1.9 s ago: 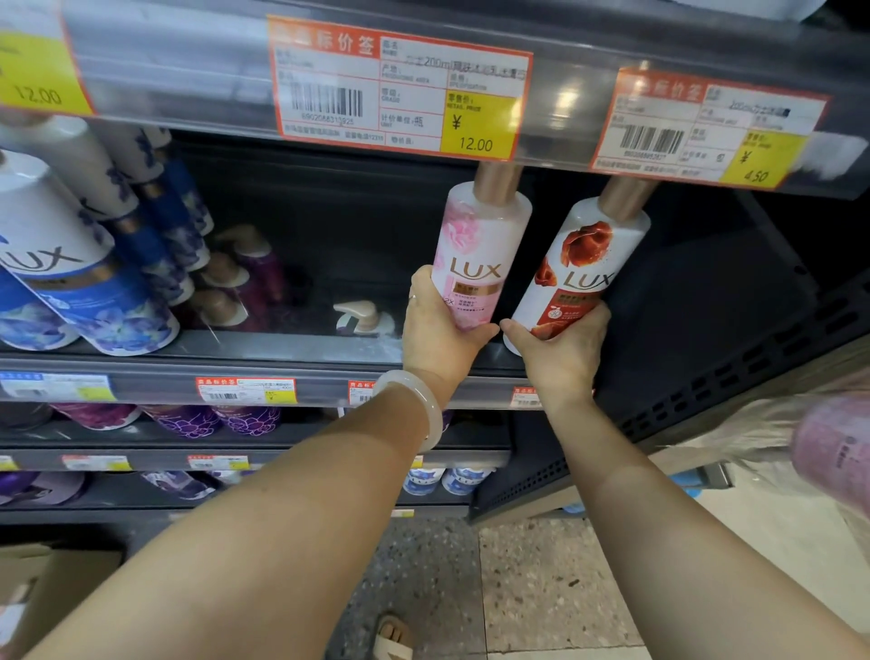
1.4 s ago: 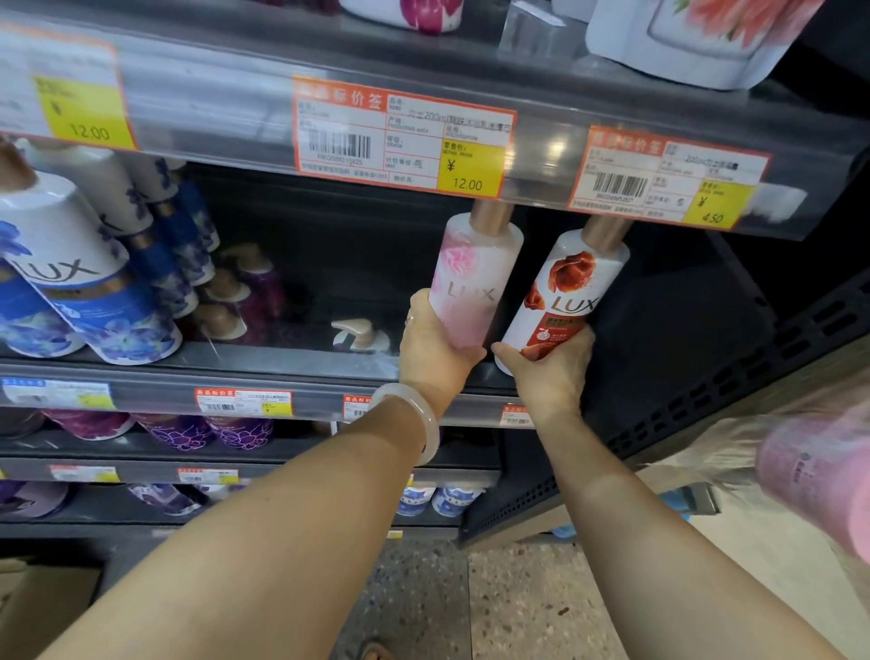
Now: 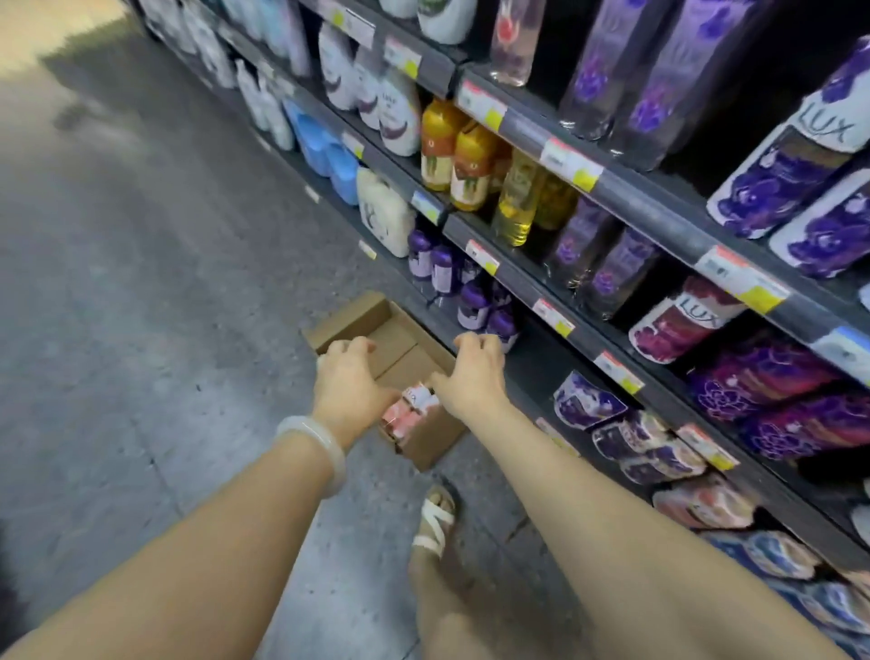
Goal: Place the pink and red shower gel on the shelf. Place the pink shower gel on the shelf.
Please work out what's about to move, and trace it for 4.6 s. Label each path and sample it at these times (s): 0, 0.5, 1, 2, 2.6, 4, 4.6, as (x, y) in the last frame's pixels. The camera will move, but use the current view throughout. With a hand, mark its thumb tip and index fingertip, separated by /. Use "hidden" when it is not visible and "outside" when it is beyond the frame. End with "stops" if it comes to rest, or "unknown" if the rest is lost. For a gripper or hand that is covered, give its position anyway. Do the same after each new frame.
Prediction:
peach-pink floral LUX shower gel bottle: (405, 407) (405, 407) (405, 407) (394, 382) (402, 351) (825, 332) outside
peach-pink floral LUX shower gel bottle: (417, 419) (417, 419) (417, 419) (409, 405) (418, 372) outside outside
left hand: (399, 389)/(372, 343) (376, 310)/(364, 291) (374, 354)/(380, 340) (387, 400)/(385, 374) (397, 371)/(395, 347) (805, 438)/(775, 315) outside
right hand: (433, 369)/(457, 338) (425, 315)/(443, 307) (405, 375)/(423, 380) (387, 398)/(421, 414) (398, 372)/(421, 371) (860, 469)/outside outside

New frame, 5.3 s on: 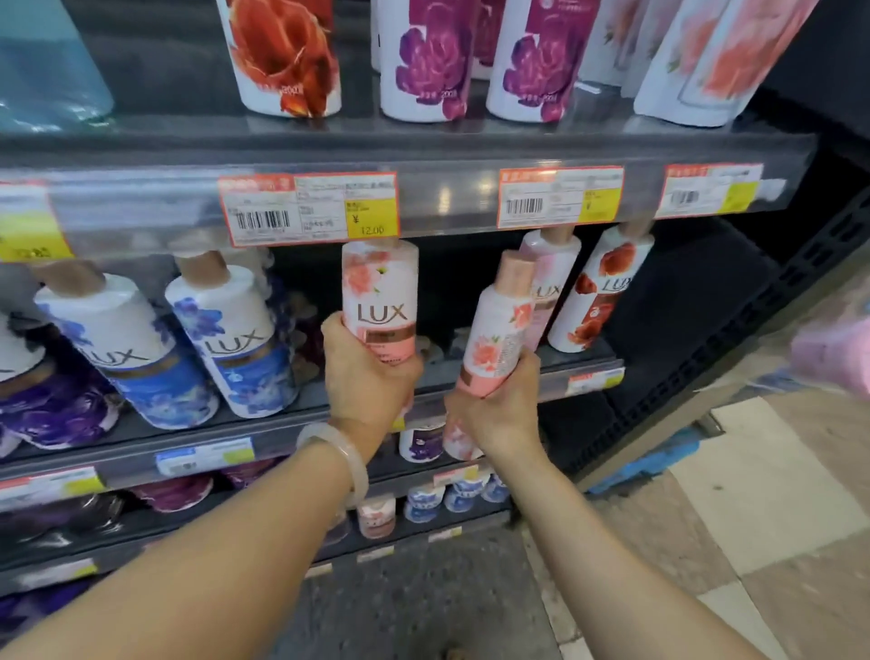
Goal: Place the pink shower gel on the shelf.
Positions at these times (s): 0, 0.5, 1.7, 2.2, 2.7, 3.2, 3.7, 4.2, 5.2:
peach-pink floral LUX shower gel bottle: (381, 316) (375, 288) (370, 312) stops
peach-pink floral LUX shower gel bottle: (489, 358) (511, 334) (458, 298) stops
left hand: (418, 352)/(359, 320) (412, 317)/(348, 288) (442, 393)/(407, 349) (453, 376)/(423, 325) (462, 354)/(437, 332) (452, 366)/(423, 346) (405, 354)/(347, 330) (441, 373)/(379, 355) (501, 365)/(458, 345)
right hand: (444, 398)/(484, 355) (468, 380)/(505, 324) (435, 349)/(448, 292) (433, 358)/(454, 320) (464, 350)/(466, 333) (448, 353)/(466, 323) (422, 341)/(464, 308) (501, 355)/(523, 335) (561, 329)/(612, 306)

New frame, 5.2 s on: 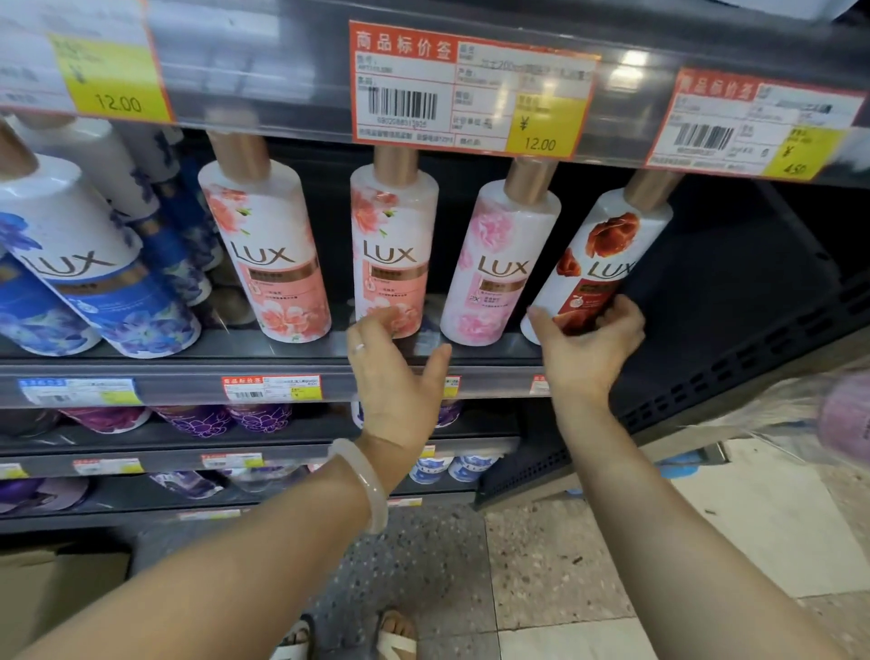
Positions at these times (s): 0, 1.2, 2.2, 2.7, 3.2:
left hand: (441, 346)/(393, 313) (328, 308)/(260, 258) (326, 319)/(268, 275) (326, 320)/(265, 273) (221, 365)/(157, 339)
right hand: (531, 314)/(605, 296) (445, 305)/(507, 281) (353, 294)/(422, 270) (346, 302)/(416, 273) (274, 380)/(309, 336)

